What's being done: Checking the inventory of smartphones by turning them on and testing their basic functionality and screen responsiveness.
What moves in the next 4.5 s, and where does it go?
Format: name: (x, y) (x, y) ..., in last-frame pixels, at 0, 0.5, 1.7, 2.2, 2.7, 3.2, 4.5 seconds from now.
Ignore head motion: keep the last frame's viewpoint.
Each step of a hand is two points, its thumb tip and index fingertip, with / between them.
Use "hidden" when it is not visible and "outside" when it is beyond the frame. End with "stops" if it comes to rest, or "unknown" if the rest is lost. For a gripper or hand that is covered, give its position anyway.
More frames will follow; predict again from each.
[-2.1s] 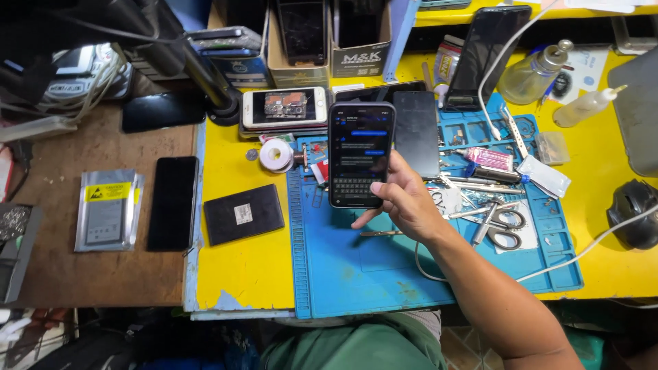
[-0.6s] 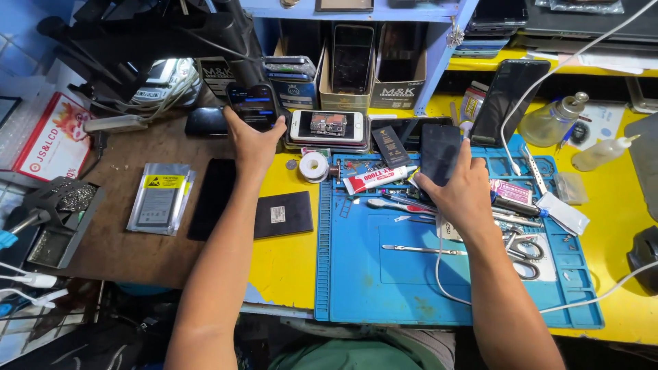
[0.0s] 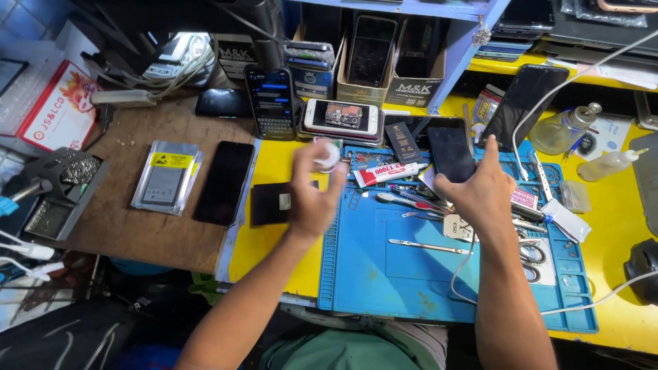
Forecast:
dark smartphone with blue frame: (451, 154) (405, 147) (410, 166) (403, 162) (405, 164) (404, 164) (391, 153)
left hand: (339, 162)/(328, 142) (376, 144)/(419, 147) (382, 163)/(416, 162) (377, 160)/(409, 156) (377, 161)/(409, 157) (379, 162)/(411, 157) (362, 152)/(395, 145)
right hand: (439, 181)/(493, 138) (392, 182)/(451, 129) (423, 173)/(420, 163) (406, 183)/(414, 158) (407, 181)/(415, 160) (424, 175)/(418, 161) (401, 194)/(400, 167)

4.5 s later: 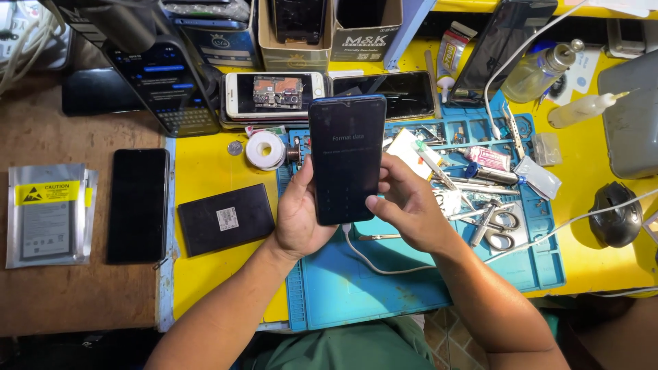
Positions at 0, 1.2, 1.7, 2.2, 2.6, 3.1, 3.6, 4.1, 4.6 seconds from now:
left hand: (309, 158)/(351, 143) (307, 158)/(344, 143) (306, 158)/(342, 141) stops
right hand: (367, 200)/(360, 161) (369, 211)/(361, 154) (371, 213)/(363, 153) (370, 212)/(362, 149) (363, 209)/(361, 148) (359, 209)/(361, 152) (362, 205)/(361, 154) (365, 208)/(360, 152) (356, 219)/(356, 150)

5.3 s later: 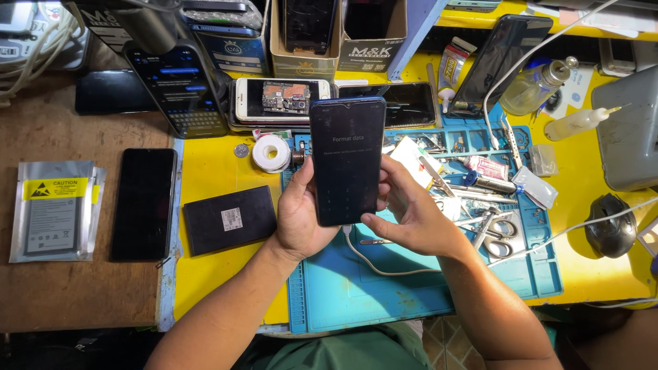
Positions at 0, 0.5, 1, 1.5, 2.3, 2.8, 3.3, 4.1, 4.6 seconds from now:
left hand: (312, 156)/(346, 144) (312, 156)/(346, 144) (313, 159)/(347, 146) (314, 161)/(348, 146) (314, 158)/(346, 143) (313, 158)/(344, 143) (314, 159)/(347, 143) (314, 159)/(349, 144) (323, 163)/(360, 149)
right hand: (361, 224)/(364, 155) (362, 222)/(364, 155) (370, 208)/(367, 157) (370, 208)/(368, 159) (366, 211)/(366, 156) (366, 214)/(366, 156) (365, 212)/(366, 157) (368, 204)/(365, 158) (386, 183)/(366, 162)

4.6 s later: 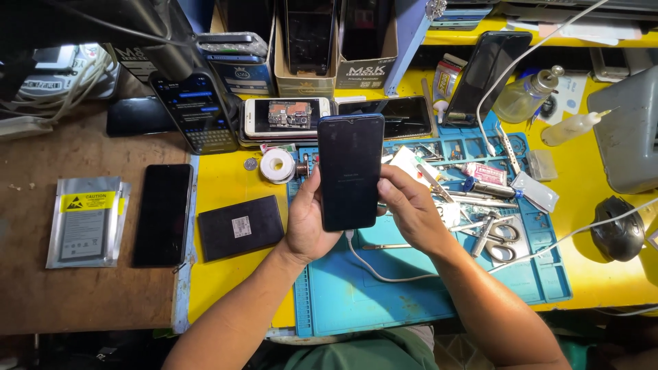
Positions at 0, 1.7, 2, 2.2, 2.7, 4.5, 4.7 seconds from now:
dark smartphone with blue frame: (350, 173) (401, 141) (404, 138) (411, 129) (376, 159) (362, 128) (354, 144)
left hand: (319, 168)/(352, 155) outside unknown
right hand: (380, 187)/(362, 169) (427, 142)/(417, 146) (433, 136)/(426, 146) (440, 131)/(436, 140) (409, 154)/(395, 162) (375, 165)/(361, 154) (387, 154)/(374, 160)

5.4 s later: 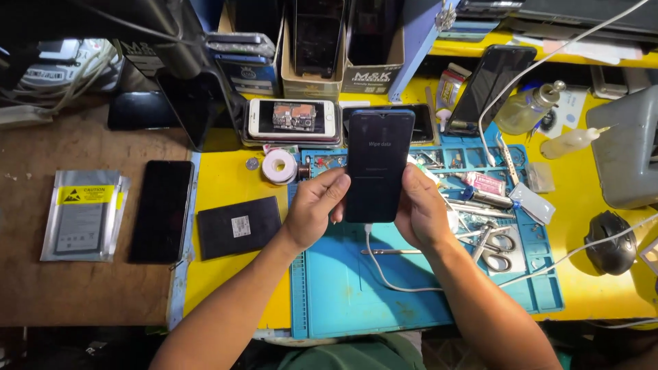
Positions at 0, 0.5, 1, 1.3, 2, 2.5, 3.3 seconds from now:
left hand: (344, 180)/(359, 175) (343, 179)/(355, 170) (342, 180)/(355, 172) (342, 183)/(359, 176) (338, 183)/(359, 185) (338, 183)/(357, 178) (342, 182)/(357, 189)

